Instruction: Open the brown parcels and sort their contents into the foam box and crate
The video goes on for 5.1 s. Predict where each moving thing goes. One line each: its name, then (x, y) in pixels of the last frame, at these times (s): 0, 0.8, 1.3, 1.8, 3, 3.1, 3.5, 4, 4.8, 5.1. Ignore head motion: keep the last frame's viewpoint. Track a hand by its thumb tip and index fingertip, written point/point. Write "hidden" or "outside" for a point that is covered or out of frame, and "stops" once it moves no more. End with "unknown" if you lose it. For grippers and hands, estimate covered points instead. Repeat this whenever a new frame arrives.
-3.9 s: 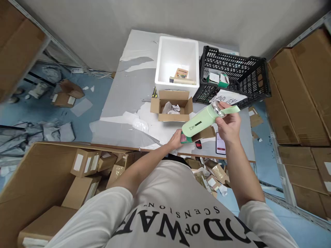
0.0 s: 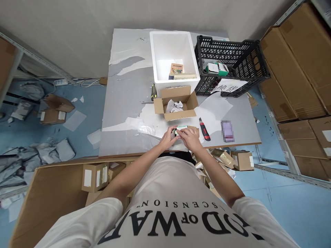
green and white product box: (178, 133) (178, 133) (177, 135) (175, 136) (239, 67) (235, 68) (239, 67) (236, 72) (241, 70) (241, 70)
left hand: (180, 137)/(177, 129) (180, 137)/(177, 128) (179, 142)/(175, 125) (176, 145)/(171, 124) (174, 152)/(169, 140) (175, 153)/(171, 141) (175, 153)/(171, 142) (175, 153)/(171, 143) (161, 125)/(157, 120) (165, 125)/(163, 113)
right hand: (181, 137)/(176, 132) (183, 140)/(185, 126) (177, 139)/(173, 131) (181, 141)/(174, 135) (241, 64)/(247, 60) (235, 66)/(240, 64) (241, 64)/(247, 60) (233, 71)/(243, 66) (211, 87)/(218, 74) (192, 118)/(190, 108)

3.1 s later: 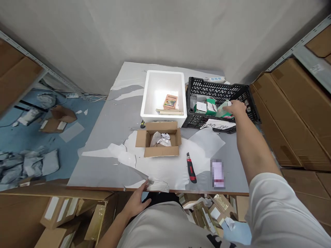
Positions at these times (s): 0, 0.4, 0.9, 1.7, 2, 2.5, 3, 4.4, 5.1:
opened brown cardboard parcel: (159, 139) (159, 139) (159, 139) (159, 139) (161, 139) (159, 151) (160, 162) (160, 169) (158, 167)
crumpled white paper: (161, 139) (161, 139) (161, 139) (161, 139) (161, 140) (155, 146) hidden hidden hidden
red and black utility knife: (191, 168) (191, 168) (191, 168) (191, 168) (191, 168) (191, 168) (191, 168) (189, 164) (160, 166)
left hand: (148, 200)/(148, 181) (149, 200)/(149, 182) (149, 200)/(149, 183) (139, 161)/(138, 154) (146, 160)/(148, 145) (144, 170)/(143, 153) (147, 183)/(145, 165) (159, 182)/(165, 174) (158, 184)/(163, 173)
right hand: (224, 109)/(229, 107) (230, 108)/(236, 104) (223, 112)/(234, 107) (195, 130)/(202, 117) (177, 156)/(176, 143) (173, 168)/(176, 155) (169, 185)/(174, 167) (184, 166)/(185, 163) (163, 173)/(155, 165)

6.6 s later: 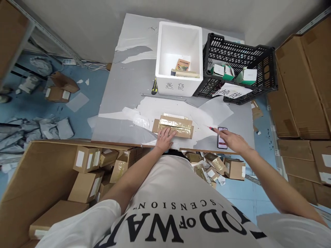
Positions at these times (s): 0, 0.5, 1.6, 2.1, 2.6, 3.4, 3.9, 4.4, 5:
opened brown cardboard parcel: (174, 127) (175, 128) (180, 128) (244, 189) (221, 169) hidden hidden hidden hidden
crumpled white paper: hidden hidden hidden (173, 131) (173, 131) (173, 131) (159, 132) (157, 131) (184, 143)
clear plastic wrapper: (141, 121) (141, 121) (141, 121) (141, 121) (141, 121) (141, 121) (147, 123) (150, 125) (182, 136)
red and black utility knife: (216, 130) (203, 127) (204, 132) stops
left hand: (172, 143)/(176, 132) (171, 143)/(176, 132) (160, 141)/(160, 127) (220, 186)/(222, 176) (212, 177)/(209, 165) (145, 128)/(134, 113) (147, 124)/(133, 110) (145, 126)/(148, 122) (184, 140)/(187, 138)
right hand: (224, 139)/(213, 129) (202, 136)/(205, 129) (191, 152)/(193, 138) unknown

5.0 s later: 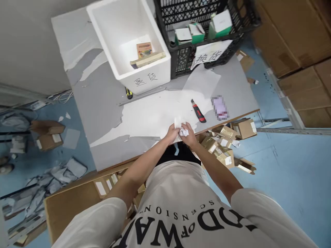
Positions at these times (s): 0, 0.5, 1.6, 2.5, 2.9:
crumpled white paper: (184, 132) (234, 154) hidden hidden hidden
clear plastic wrapper: (178, 126) (225, 151) hidden hidden hidden
left hand: (181, 130)/(183, 126) (229, 158)/(232, 150) (195, 155)/(193, 154) (149, 152)/(144, 148) (121, 220)/(117, 213)
right hand: (180, 134)/(179, 127) (230, 157)/(239, 153) (201, 140)/(198, 140) (161, 131)/(158, 124) (122, 181)/(117, 170)

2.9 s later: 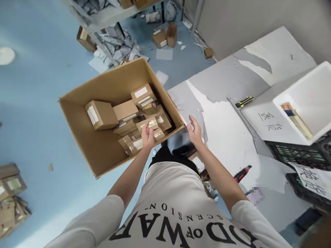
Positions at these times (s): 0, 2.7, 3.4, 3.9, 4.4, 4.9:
sealed brown taped parcel: (148, 126) hidden (169, 127) (224, 149) (244, 155) (240, 150)

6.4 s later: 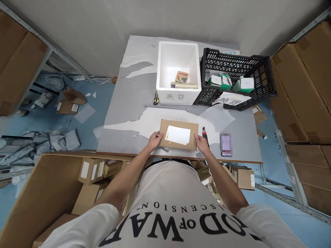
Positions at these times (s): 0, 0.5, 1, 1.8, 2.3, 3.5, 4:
left hand: (163, 134)/(163, 132) (164, 134)/(164, 132) (162, 147)/(163, 142) (164, 132)/(162, 137) (164, 133)/(162, 135) (161, 135)/(161, 134) (164, 137)/(164, 134)

